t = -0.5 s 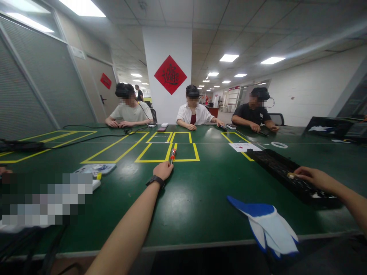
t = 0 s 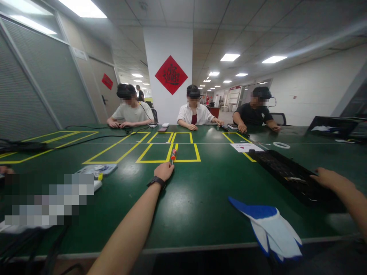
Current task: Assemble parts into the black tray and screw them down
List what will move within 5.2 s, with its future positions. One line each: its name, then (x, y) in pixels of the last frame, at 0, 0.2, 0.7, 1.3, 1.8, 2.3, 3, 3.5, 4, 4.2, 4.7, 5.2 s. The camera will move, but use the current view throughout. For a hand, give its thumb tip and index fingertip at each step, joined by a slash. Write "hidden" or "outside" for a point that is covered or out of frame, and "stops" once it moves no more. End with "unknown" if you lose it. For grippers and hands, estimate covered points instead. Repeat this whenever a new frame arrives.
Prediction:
black perforated tray: (295, 181) (295, 182) (226, 166) (194, 173) (202, 171) stops
red and black screwdriver: (174, 157) (173, 157) (173, 157) (174, 156) (205, 144) (216, 161) (219, 167) stops
small brass metal part: (296, 179) (289, 181) (221, 169) (192, 174) (193, 174) (193, 174) (193, 171) (194, 173) (192, 177) (193, 179) stops
left hand: (175, 165)/(172, 170) (174, 165)/(172, 171) (174, 165)/(172, 172) (172, 163)/(172, 169) (190, 159)/(190, 167) (179, 168)/(185, 163) (179, 166)/(185, 163) (181, 168)/(186, 165) (181, 165)/(180, 155) stops

